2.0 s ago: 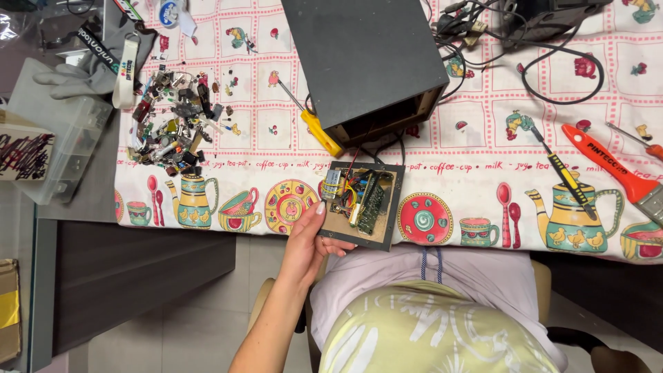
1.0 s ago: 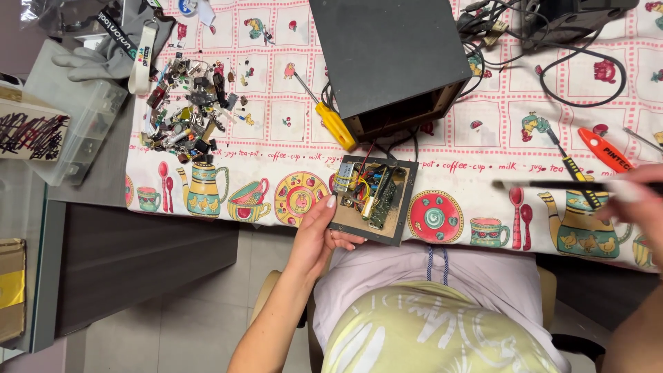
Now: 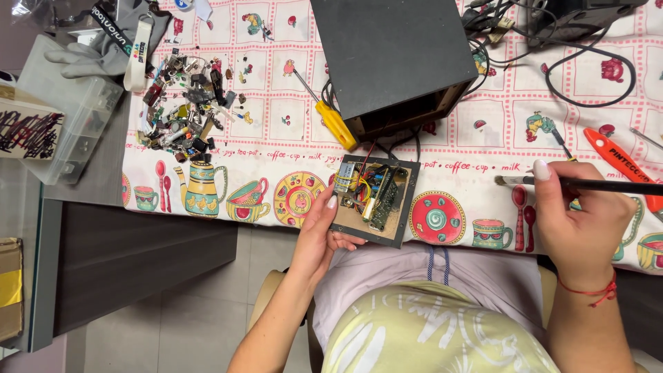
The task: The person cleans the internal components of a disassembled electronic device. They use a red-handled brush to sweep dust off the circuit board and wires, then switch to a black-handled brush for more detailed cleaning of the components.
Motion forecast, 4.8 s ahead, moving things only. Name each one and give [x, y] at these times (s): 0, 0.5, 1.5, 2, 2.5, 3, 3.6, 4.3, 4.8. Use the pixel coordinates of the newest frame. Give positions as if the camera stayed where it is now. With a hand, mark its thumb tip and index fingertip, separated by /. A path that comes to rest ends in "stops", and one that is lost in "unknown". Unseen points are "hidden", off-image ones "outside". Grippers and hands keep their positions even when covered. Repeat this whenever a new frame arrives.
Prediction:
long black-handled brush: [606, 186] [603, 183] [533, 205] [528, 223] [521, 235] [517, 247] [518, 246] [509, 256] [477, 273]
right hand: [546, 167]/[546, 174] [542, 166]/[543, 176] [461, 199]/[451, 201] [447, 201]/[436, 199] [461, 209]/[446, 206] [458, 226]/[442, 225] [464, 218]/[449, 213] [460, 232]/[443, 223] [436, 223]/[432, 212]

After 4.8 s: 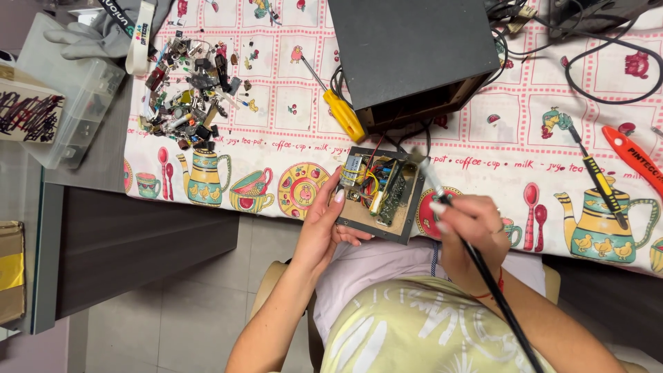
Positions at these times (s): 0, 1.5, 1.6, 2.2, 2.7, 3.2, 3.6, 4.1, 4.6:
long black-handled brush: [485, 273] [535, 207] [536, 215] [545, 204] [553, 191] [541, 217] [520, 225] [545, 219] [540, 209]
right hand: [444, 220]/[439, 208] [478, 181]/[467, 182] [479, 182]/[467, 182] [488, 177]/[479, 178] [492, 176]/[481, 180] [469, 184]/[457, 183] [472, 186]/[464, 181] [473, 184]/[462, 181] [482, 194]/[462, 200]

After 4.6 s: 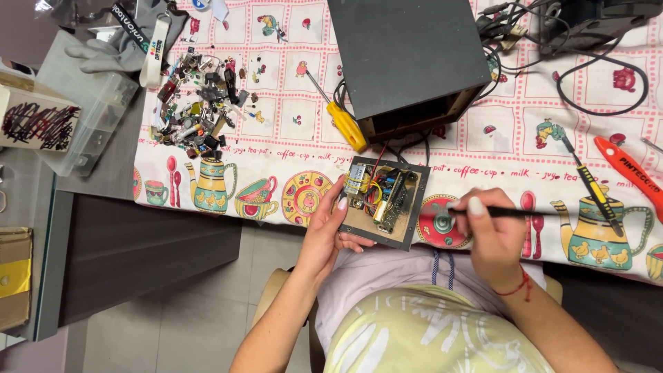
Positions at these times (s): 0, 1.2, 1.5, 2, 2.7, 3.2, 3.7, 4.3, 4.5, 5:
long black-handled brush: [534, 212] [538, 242] [533, 212] [534, 217] [521, 214] [522, 230] [522, 244] [523, 248] [529, 237] [531, 239]
right hand: [478, 199]/[459, 205] [464, 198]/[453, 200] [452, 222]/[439, 238] [473, 183]/[464, 187] [449, 221]/[434, 232] [469, 226]/[446, 226] [467, 230]/[449, 226] [470, 223]/[449, 213] [469, 216]/[451, 214] [476, 218]/[458, 220]

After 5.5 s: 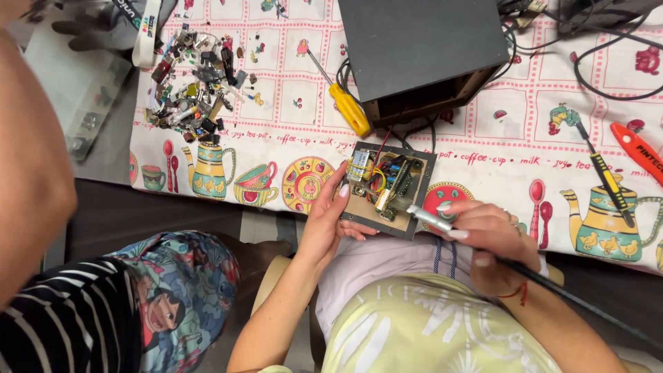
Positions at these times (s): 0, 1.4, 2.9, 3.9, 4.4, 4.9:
speaker back panel with circuit board: [387, 190] [387, 192] [401, 195] [417, 198] [417, 197] [423, 197]
long black-handled brush: [523, 269] [520, 250] [570, 229] [582, 195] [585, 185] [592, 198]
left hand: [345, 191]/[344, 163] [345, 191]/[344, 164] [363, 212]/[347, 173] [406, 252]/[371, 195] [406, 255]/[358, 154] [415, 255]/[374, 161]
right hand: [471, 253]/[451, 237] [464, 223]/[451, 217] [561, 217]/[539, 206] [531, 176]/[518, 184] [524, 172]/[512, 183] [530, 176]/[517, 181]

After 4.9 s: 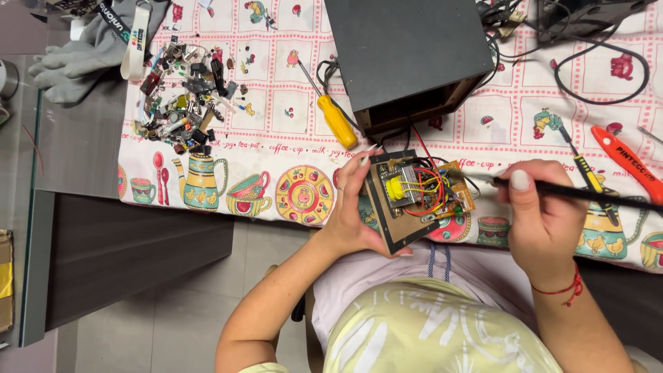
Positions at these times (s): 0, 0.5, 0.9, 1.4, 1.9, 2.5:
long black-handled brush: [578, 194] [573, 197] [594, 161] [595, 176] [603, 172] [644, 193]
left hand: [409, 256]/[367, 164] [406, 255]/[368, 167] [401, 256]/[376, 158] [406, 253]/[379, 158] stops
right hand: [518, 174]/[506, 180] [522, 177]/[505, 175] [533, 155]/[512, 167] [515, 160]/[505, 168] [522, 166]/[509, 171] [519, 172]/[499, 176]

